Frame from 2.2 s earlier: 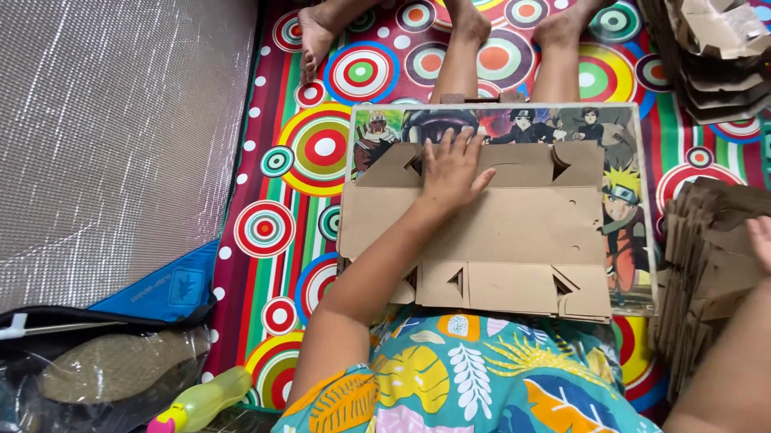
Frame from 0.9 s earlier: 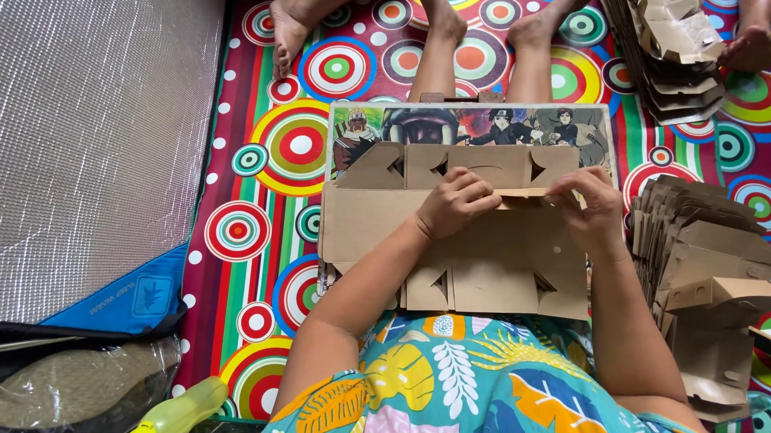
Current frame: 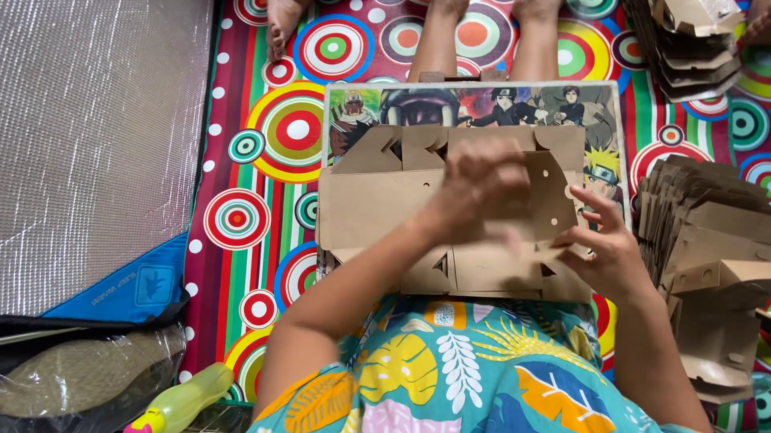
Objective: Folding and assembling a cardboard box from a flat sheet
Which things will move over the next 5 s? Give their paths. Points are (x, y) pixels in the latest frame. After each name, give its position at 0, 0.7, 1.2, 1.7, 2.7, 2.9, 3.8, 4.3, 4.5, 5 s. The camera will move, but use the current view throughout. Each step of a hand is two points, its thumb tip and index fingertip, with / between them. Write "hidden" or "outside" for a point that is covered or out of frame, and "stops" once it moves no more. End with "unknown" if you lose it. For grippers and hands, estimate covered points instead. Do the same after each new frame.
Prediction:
brown die-cut cardboard box sheet: (482, 216) (483, 200) (482, 195) (480, 199) (470, 175) (474, 178) (450, 206) (465, 177) (473, 166) (490, 164)
left hand: (514, 252)/(527, 184) (486, 239)/(502, 235) (496, 216)/(484, 229) (487, 258)/(479, 210) (471, 202)/(468, 212) (478, 222)/(470, 232) (417, 190)/(419, 173) (447, 255)/(447, 247) (455, 243)/(450, 243) (472, 231)/(465, 229)
right hand: (555, 251)/(557, 243) (577, 216)/(575, 216) (569, 217)/(567, 222) (526, 225)/(516, 211) (489, 230)/(495, 228) (506, 246)/(506, 226) (517, 225)/(515, 204) (498, 231)/(485, 213) (495, 231)/(489, 217) (505, 221)/(510, 224)

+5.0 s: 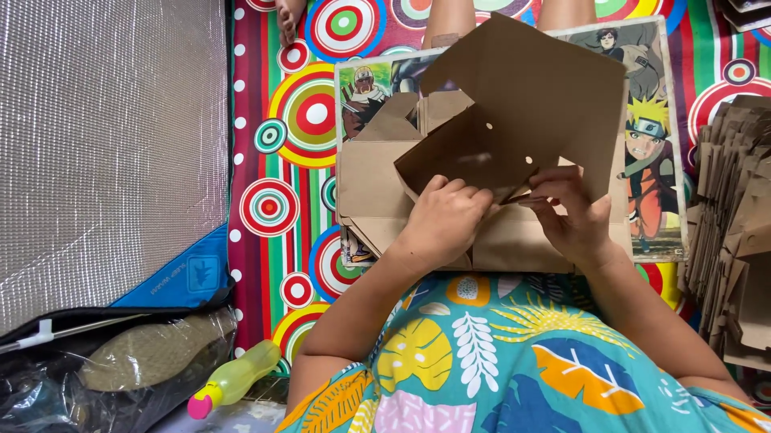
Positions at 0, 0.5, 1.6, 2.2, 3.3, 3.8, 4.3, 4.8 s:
brown die-cut cardboard box sheet: (506, 132) (512, 138) (524, 125) (536, 126) (594, 134) (544, 136) (528, 161) (499, 164)
left hand: (490, 207)/(483, 205) (483, 216)/(481, 215) (484, 206)/(446, 139) (543, 182)/(559, 157) (620, 191)/(606, 113) (545, 216)/(479, 133) (530, 223)/(480, 144) (478, 163)/(440, 108)
right hand: (525, 194)/(530, 196) (514, 202)/(511, 198) (537, 184)/(524, 190) (562, 170)/(561, 157) (584, 172)/(585, 169) (614, 181)/(627, 130) (625, 203)/(584, 141) (578, 205)/(588, 199)

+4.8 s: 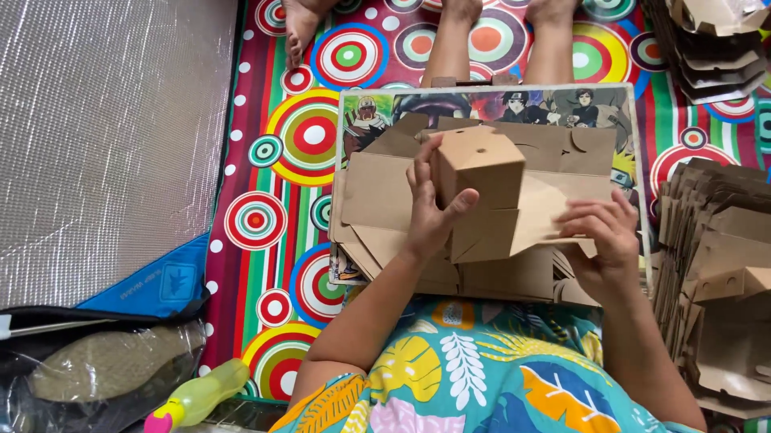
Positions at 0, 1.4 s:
brown die-cut cardboard box sheet: (488, 195) (510, 232)
left hand: (471, 191)/(438, 140) (526, 295)/(500, 216)
right hand: (556, 239)/(565, 234) (557, 221)/(528, 209)

